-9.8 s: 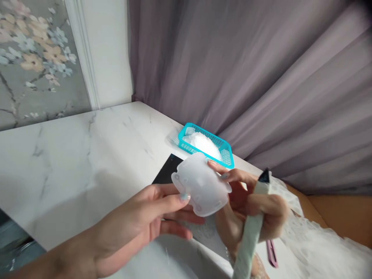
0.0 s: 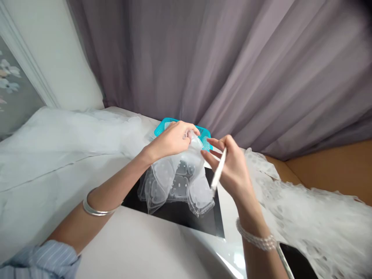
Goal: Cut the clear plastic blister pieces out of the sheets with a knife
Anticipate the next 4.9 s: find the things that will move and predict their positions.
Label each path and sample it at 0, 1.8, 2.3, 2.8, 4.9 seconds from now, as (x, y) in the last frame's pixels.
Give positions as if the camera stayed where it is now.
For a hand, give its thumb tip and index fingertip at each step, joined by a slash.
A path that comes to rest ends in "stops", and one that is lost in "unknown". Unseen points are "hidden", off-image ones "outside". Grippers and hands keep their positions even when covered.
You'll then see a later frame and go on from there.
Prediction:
white-handled craft knife: (219, 170) hidden (265, 152) (258, 152) (186, 181)
clear plastic blister sheet: (177, 177) (195, 203) (155, 196) (173, 215) (156, 210)
left hand: (187, 137)/(200, 135) (201, 130)/(209, 140) unknown

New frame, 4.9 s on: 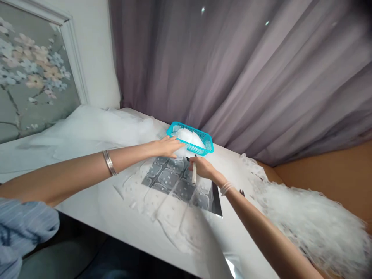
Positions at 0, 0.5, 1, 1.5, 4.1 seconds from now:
white-handled craft knife: (194, 171) (172, 245) (183, 213) (212, 189) (186, 187)
clear plastic blister sheet: (171, 190) (173, 186) (176, 180) (193, 187) (187, 168)
left hand: (183, 152)/(186, 146) (158, 219)/(162, 201) (180, 187)/(178, 192) (188, 168)/(190, 169) (133, 170)/(139, 165)
right hand: (193, 166)/(195, 165) (171, 218)/(164, 224) (188, 197)/(182, 206) (208, 167)/(206, 185) (186, 174)/(183, 177)

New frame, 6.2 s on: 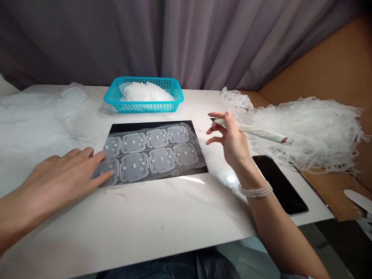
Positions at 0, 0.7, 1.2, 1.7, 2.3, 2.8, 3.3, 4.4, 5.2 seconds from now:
white-handled craft knife: (250, 130) (205, 149) (195, 149) (193, 154) (160, 183) (299, 151) (239, 158) (211, 151) (218, 152)
clear plastic blister sheet: (148, 153) (134, 148) stops
clear plastic blister piece: (185, 154) (185, 154) (185, 154) (185, 154) (185, 154) (243, 142) (176, 158) (164, 146) (171, 149)
left hand: (108, 169)/(97, 166) (175, 166)/(176, 151) (171, 169)/(173, 159) (169, 168)/(173, 158) (165, 167)/(174, 154) (167, 170)/(174, 152) (178, 136)/(184, 151) (159, 134)/(169, 131) (150, 125)/(173, 137)
right hand: (226, 108)/(210, 115) (180, 141)/(185, 149) (175, 146)/(180, 153) (176, 151)/(179, 157) (173, 159)/(170, 149) (260, 133)/(259, 129) (203, 128)/(180, 130) (176, 138)/(196, 143) (180, 140)/(201, 143)

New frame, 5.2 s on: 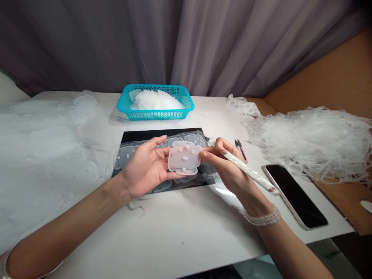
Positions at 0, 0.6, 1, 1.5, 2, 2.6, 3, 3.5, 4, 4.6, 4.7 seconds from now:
white-handled craft knife: (243, 167) (245, 165) (245, 165) (235, 178) (215, 194) (190, 85) (221, 139) (218, 151) (236, 131) (207, 162) (206, 163)
clear plastic blister piece: (184, 158) (188, 155) (188, 155) (174, 169) (171, 163) (167, 83) hidden hidden hidden hidden hidden
left hand: (169, 137)/(192, 148) (167, 137)/(190, 149) (168, 139)/(186, 147) (166, 141)/(182, 148) (160, 138)/(177, 143) (175, 194)/(179, 193) (167, 174)/(178, 157) (160, 152)/(166, 139) (160, 147)/(163, 135) (171, 173)/(180, 166) (171, 174)/(180, 167)
right hand: (201, 152)/(222, 156) (205, 150)/(226, 154) (205, 149)/(227, 154) (198, 160)/(215, 168) (189, 172)/(202, 185) (167, 79)/(176, 82) (209, 126)/(217, 129) (212, 146)/(214, 143) (215, 118)/(213, 121) (181, 156)/(180, 162) (179, 156)/(178, 161)

